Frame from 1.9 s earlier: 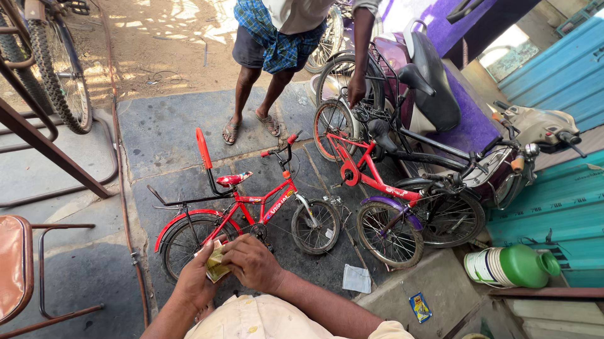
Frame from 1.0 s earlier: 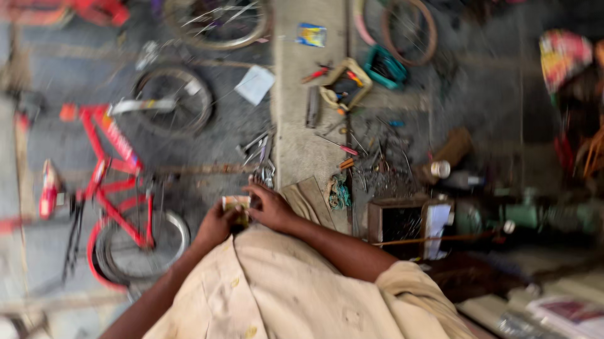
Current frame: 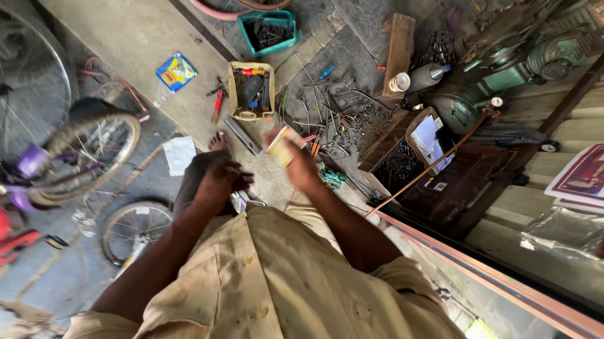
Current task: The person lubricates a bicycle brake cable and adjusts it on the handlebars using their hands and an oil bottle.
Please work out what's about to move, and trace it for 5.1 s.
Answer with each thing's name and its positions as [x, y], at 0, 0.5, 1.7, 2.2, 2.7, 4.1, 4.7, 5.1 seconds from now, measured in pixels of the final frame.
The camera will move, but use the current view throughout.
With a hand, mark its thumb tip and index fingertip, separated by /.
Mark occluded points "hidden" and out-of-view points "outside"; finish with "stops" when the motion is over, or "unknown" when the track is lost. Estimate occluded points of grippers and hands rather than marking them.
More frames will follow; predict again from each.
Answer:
folded bundle of banknotes: [284, 146] [353, 135] outside outside outside hidden hidden hidden
left hand: [238, 168]/[242, 166] outside outside outside outside outside outside outside
right hand: [283, 148]/[273, 141] [353, 119]/[347, 117] outside outside outside outside outside outside

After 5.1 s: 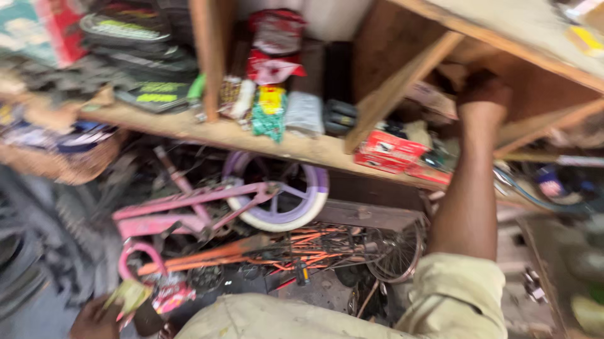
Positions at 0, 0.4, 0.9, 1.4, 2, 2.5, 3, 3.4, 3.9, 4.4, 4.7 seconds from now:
yellow-green banknote: [129, 296] [100, 304] outside hidden hidden hidden hidden hidden hidden hidden hidden
left hand: [118, 295]/[115, 291] [81, 316]/[77, 308] outside outside outside outside outside outside outside outside outside
right hand: [472, 77]/[472, 80] [150, 252]/[138, 238] outside outside outside unknown

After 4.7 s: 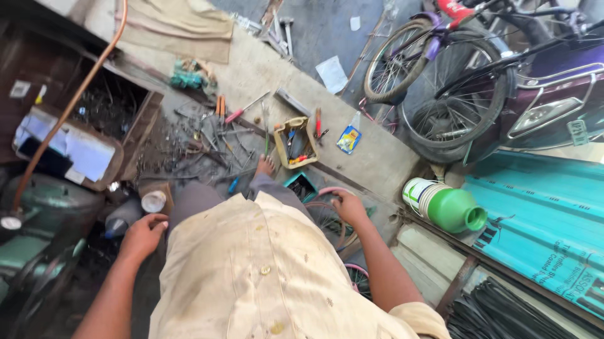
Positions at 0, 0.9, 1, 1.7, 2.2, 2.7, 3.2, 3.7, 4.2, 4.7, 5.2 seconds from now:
purple-handled screwdriver: hidden hidden hidden hidden [282, 41] [282, 41] outside outside outside outside outside
left hand: [165, 223]/[163, 216] outside outside outside outside outside outside outside outside outside outside
right hand: [332, 199]/[334, 191] [319, 65]/[326, 63] [317, 55]/[324, 54] [318, 59]/[323, 66] [282, 37]/[286, 40] [286, 51]/[286, 55] outside outside outside outside outside

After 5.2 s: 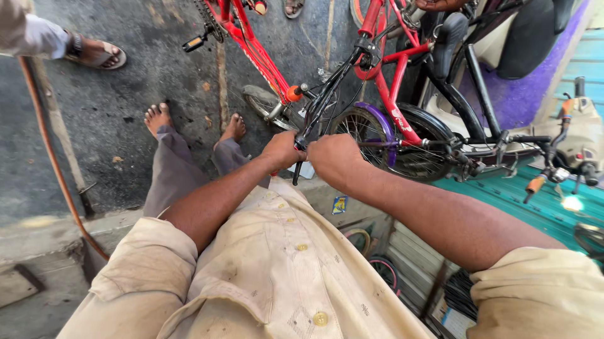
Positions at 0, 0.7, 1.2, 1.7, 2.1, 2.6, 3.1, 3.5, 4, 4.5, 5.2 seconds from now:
red child's bicycle with backrest: [260, 58] [259, 55] [263, 58] [258, 63] [263, 66] [262, 67] [265, 64] [264, 51] [299, 39] [293, 46] [274, 45]
purple-handled screwdriver: [305, 151] [315, 156] [322, 153] [313, 155] [318, 156] [316, 154] [323, 155] [332, 170] [362, 180] [399, 80] [386, 66]
left hand: [307, 159]/[298, 146] [316, 158]/[304, 148] [319, 159]/[306, 148] [316, 160]/[303, 153] [319, 160]/[304, 151] [318, 161]/[302, 150] [319, 161]/[303, 151] [300, 155]/[284, 137] [320, 103]/[306, 78] [367, 77]/[349, 64] [374, 76]/[360, 64]
right hand: [323, 159]/[324, 158] [328, 163]/[332, 158] [334, 160]/[337, 156] [329, 162]/[331, 156] [333, 165]/[332, 151] [331, 166]/[332, 155] [337, 164]/[333, 159] [334, 180]/[340, 176] [361, 185]/[363, 180] [402, 92]/[407, 79] [398, 78]/[390, 63]

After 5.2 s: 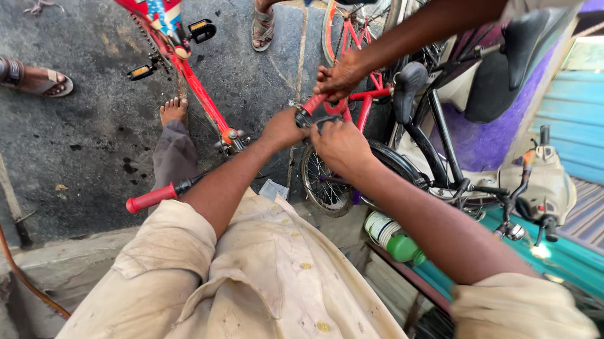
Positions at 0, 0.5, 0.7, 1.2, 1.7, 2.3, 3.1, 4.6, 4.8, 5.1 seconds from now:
red child's bicycle with backrest: [203, 96] [198, 94] [196, 89] [193, 89] [195, 90] [196, 88] [198, 92] [220, 124] [207, 115] [189, 123]
purple-handled screwdriver: [312, 130] [315, 127] [319, 126] [317, 133] [312, 125] [316, 132] [311, 125] [299, 235] [290, 238] [244, 279]
left hand: [311, 131]/[300, 117] [311, 134]/[297, 120] [311, 135]/[297, 121] [313, 134]/[300, 121] [314, 132]/[300, 119] [316, 129]/[301, 116] [314, 130]/[303, 119] [148, 197]/[127, 177] [116, 191]/[100, 179] [3, 245]/outside
right hand: [325, 143]/[318, 126] [321, 143]/[313, 127] [325, 147]/[317, 131] [326, 142]/[329, 131] [322, 141]/[315, 123] [322, 139]/[325, 133] [324, 135]/[328, 122] [299, 240]/[303, 234] [288, 244]/[291, 238] [240, 278]/[245, 274]

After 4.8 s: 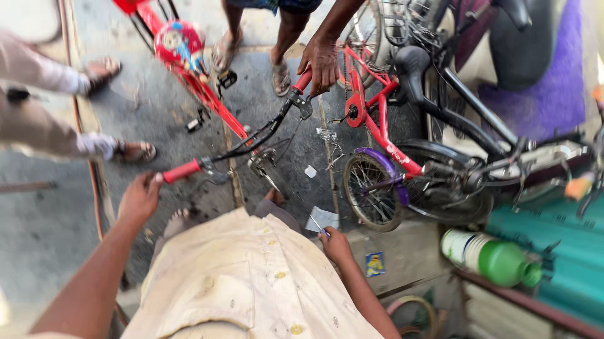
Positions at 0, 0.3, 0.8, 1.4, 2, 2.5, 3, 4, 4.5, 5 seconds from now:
red child's bicycle with backrest: [217, 108] [205, 117] stops
purple-handled screwdriver: [322, 229] [281, 274] [254, 278] outside outside hidden hidden hidden hidden hidden
left hand: [160, 177]/[152, 174] [91, 229]/[87, 224] [40, 266]/[36, 259] [79, 273]/[76, 262] [89, 273]/[87, 259] [19, 272]/[18, 260] outside [58, 282]/[53, 272] [84, 283]/[80, 271] [121, 218]/[113, 209]
right hand: [320, 234]/[324, 230] [276, 272]/[282, 271] [252, 290]/[257, 285] outside outside [200, 333]/[208, 321] outside outside [266, 318]/[271, 313] [278, 295]/[282, 290]

